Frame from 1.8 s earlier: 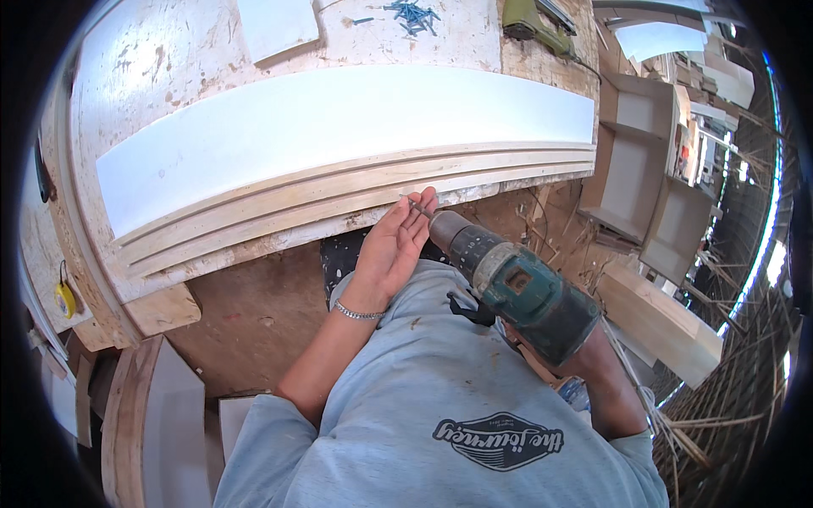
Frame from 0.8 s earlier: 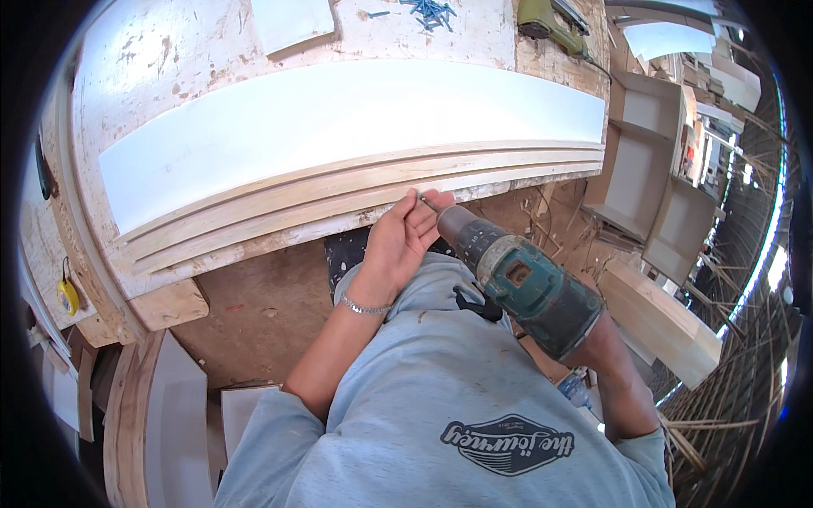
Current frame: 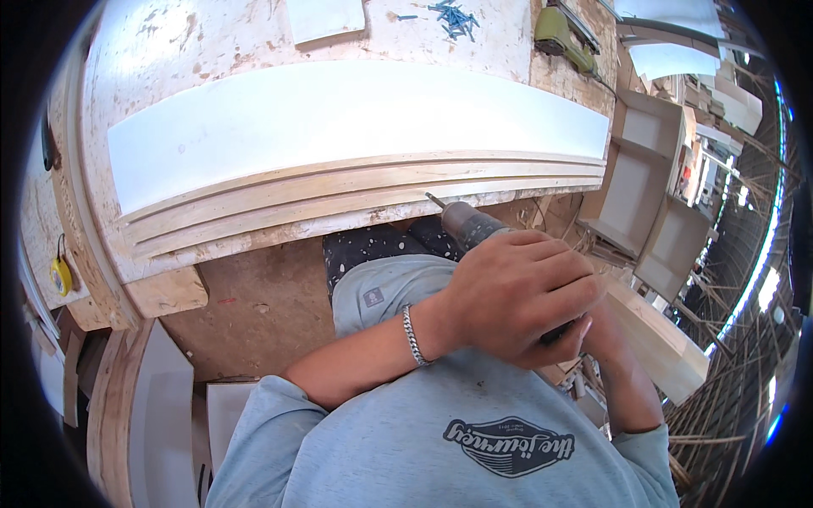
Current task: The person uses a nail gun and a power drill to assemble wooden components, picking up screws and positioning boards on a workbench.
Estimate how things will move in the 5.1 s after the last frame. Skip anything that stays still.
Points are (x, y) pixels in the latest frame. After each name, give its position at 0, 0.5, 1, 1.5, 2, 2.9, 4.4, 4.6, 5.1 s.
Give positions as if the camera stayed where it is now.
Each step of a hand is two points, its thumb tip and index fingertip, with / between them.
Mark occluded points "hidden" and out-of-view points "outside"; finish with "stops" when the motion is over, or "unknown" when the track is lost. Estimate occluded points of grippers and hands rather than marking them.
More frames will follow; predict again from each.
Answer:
teal cordless drill: (489, 231) (483, 227) (543, 299) (548, 278) (547, 291) (312, 373) (161, 326) (137, 343) (110, 401)
small blue screw: (406, 17) (406, 17) (406, 17) (406, 17) (313, 87) (179, 283) (151, 252) (119, 278) (108, 291)
left hand: (577, 314)/(592, 289) (580, 306)/(592, 281) (569, 309)/(583, 273) (422, 172)/(437, 97) (401, 33)/(401, 27) (169, 274)/(183, 258) (151, 246)/(158, 235) (122, 296)/(135, 288) (104, 452)/(68, 387)
right hand: (527, 321)/(529, 286) (525, 314)/(525, 267) (522, 305)/(520, 267) (534, 303)/(536, 284) (547, 318)/(541, 285) (306, 394)/(293, 350) (206, 414)/(172, 353) (165, 409)/(148, 358) (142, 398)/(134, 357)

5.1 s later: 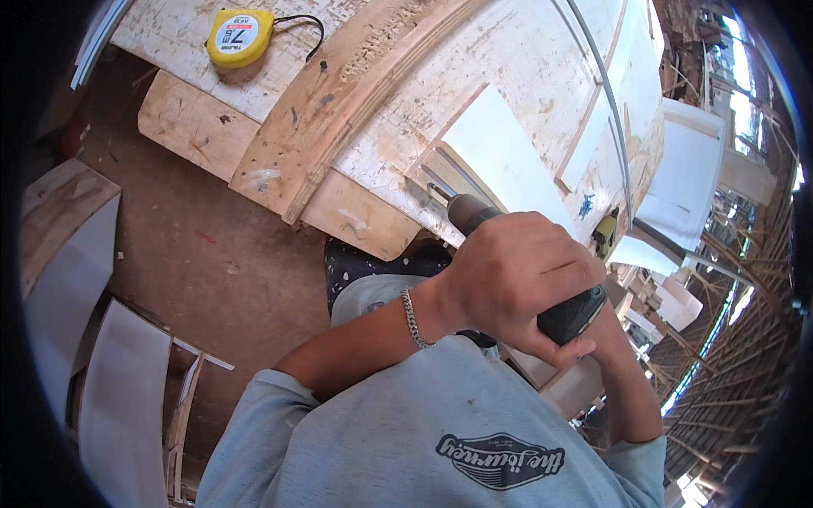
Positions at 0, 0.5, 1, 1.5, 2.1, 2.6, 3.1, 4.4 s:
teal cordless drill: (559, 305) (557, 301) (556, 275) (529, 322) (546, 326) (538, 334) (565, 314) (557, 278)
small blue screw: hidden hidden hidden hidden hidden hidden (572, 193) (455, 184)
left hand: (592, 343)/(594, 275) (587, 333)/(588, 264) (573, 318)/(579, 238) (424, 178)/(404, 159) (577, 209)/(580, 201) (575, 185)/(580, 173) (580, 196)/(567, 183) (444, 180)/(456, 173)
right hand: (529, 315)/(531, 282) (528, 315)/(527, 281) (524, 300)/(525, 263) (510, 344)/(518, 324) (531, 344)/(540, 329) (530, 343)/(536, 333) (553, 318)/(557, 311) (548, 335)/(553, 289)

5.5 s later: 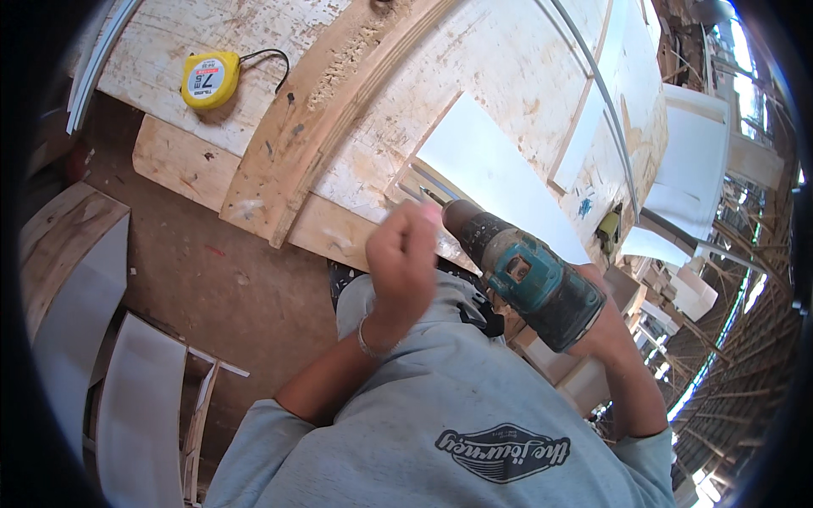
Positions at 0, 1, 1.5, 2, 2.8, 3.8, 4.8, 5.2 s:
teal cordless drill: (523, 273) (475, 225) (543, 309) (547, 340) (543, 359) (550, 349) (562, 337) (567, 332)
small blue screw: hidden hidden hidden (590, 201) (512, 269) (511, 263) (506, 267) (552, 270)
left hand: (435, 220)/(441, 221) (566, 308)/(576, 272) (417, 185)/(399, 160) (578, 203)/(581, 198) (520, 263)/(516, 257) (518, 265)/(522, 269) (518, 264)/(520, 266) (536, 279)/(529, 287)
right hand: (527, 326)/(526, 282) (521, 312)/(520, 283) (541, 347)/(542, 302) (538, 359)/(543, 345) (544, 375)/(545, 343) (537, 368)/(541, 354) (557, 361)/(559, 345) (564, 354)/(566, 336)

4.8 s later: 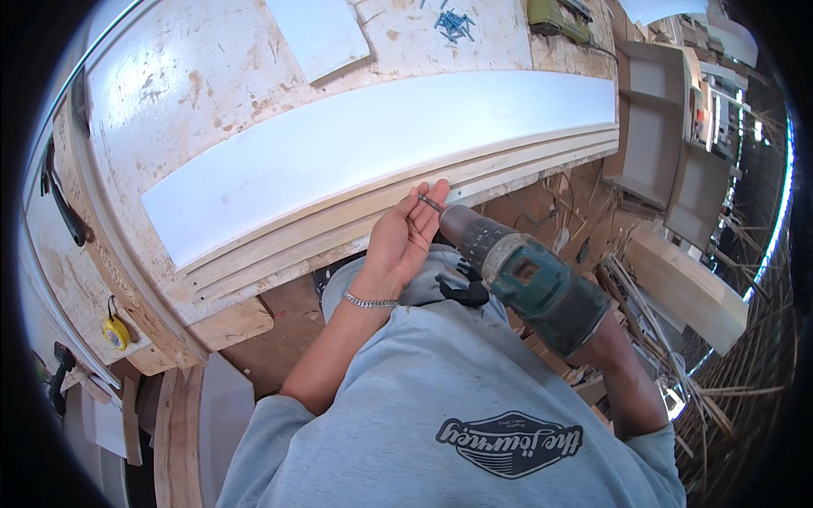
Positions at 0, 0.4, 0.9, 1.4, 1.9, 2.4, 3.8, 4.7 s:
teal cordless drill: (527, 277) (517, 277) (484, 240) (477, 239) (500, 277) (528, 300) (608, 271) (638, 214)
small blue screw: hidden hidden hidden hidden hidden hidden (530, 186) (558, 159)
left hand: (412, 193)/(426, 187) (416, 216)/(427, 226) (572, 325)/(583, 310) (564, 310)/(572, 304) (434, 184)/(423, 160) (415, 123)/(416, 122) (529, 176)/(529, 176) (556, 156)/(559, 155)
right hand: (529, 327)/(522, 297) (520, 324)/(519, 283) (522, 311)/(523, 279) (514, 314)/(509, 259) (517, 309)/(511, 265) (516, 332)/(519, 307) (611, 284)/(599, 259) (642, 241)/(634, 219)

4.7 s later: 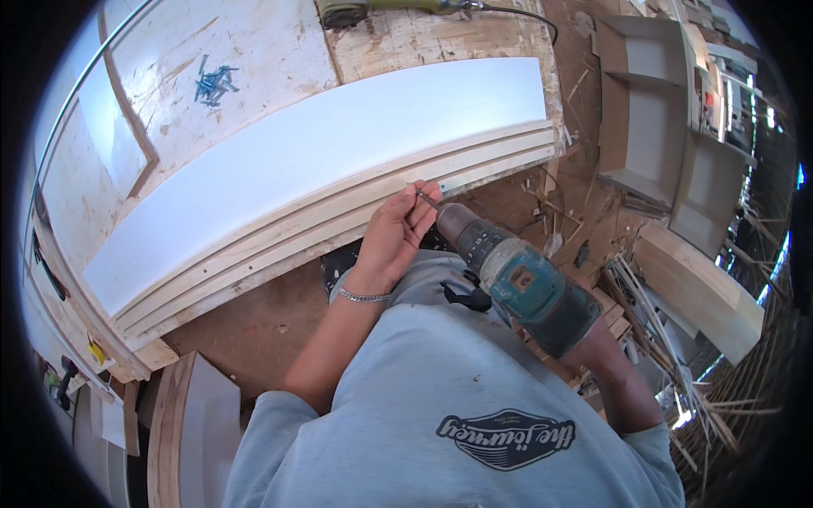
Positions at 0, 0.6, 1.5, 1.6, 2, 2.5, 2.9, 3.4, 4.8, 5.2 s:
teal cordless drill: (523, 282) (528, 262) (477, 235) (470, 232) (452, 222) (445, 221) (494, 290) (492, 304) (582, 290) (609, 256)
small blue screw: (417, 192) (417, 188) (396, 182) (401, 185) (390, 179) (390, 184) hidden hidden hidden hidden
small blue screw: hidden hidden hidden hidden hidden hidden hidden hidden (527, 174) (550, 163)
left hand: (408, 191)/(423, 185) (403, 186)/(422, 182) (586, 331)/(583, 288) (574, 331)/(577, 293) (545, 311)/(564, 288) (533, 296)/(557, 275) (399, 173)/(383, 140) (232, 94)/(233, 87) (526, 170)/(527, 172) (547, 158)/(552, 161)
right hand: (520, 331)/(515, 291) (530, 325)/(516, 290) (507, 310)/(515, 264) (519, 306)/(527, 262) (492, 300)/(496, 260) (494, 302)/(495, 257) (509, 318)/(506, 271) (478, 335)/(484, 313) (578, 305)/(573, 278) (597, 279)/(604, 257)

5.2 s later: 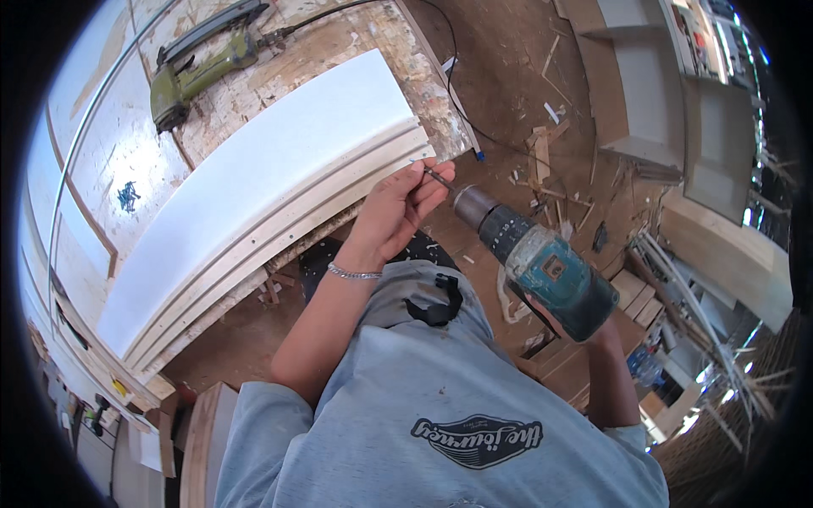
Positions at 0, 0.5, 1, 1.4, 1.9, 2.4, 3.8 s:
teal cordless drill: (550, 269) (545, 196) (549, 187) (541, 179) (469, 148) (453, 149) (461, 291)
small blue screw: (426, 169) (430, 145) (424, 143) (425, 143) (397, 143) (405, 142) hidden
left hand: (416, 165)/(432, 164) (415, 145)/(432, 137) (413, 144)/(434, 133) (412, 141)/(433, 133) (583, 200)/(532, 152) (555, 181)/(557, 167) (298, 109)/(310, 103)
right hand: (533, 304)/(540, 272) (532, 249)/(534, 223) (535, 239)/(535, 212) (534, 234)/(534, 203) (531, 220)/(523, 175) (537, 219)/(526, 167) (453, 317)/(455, 297)

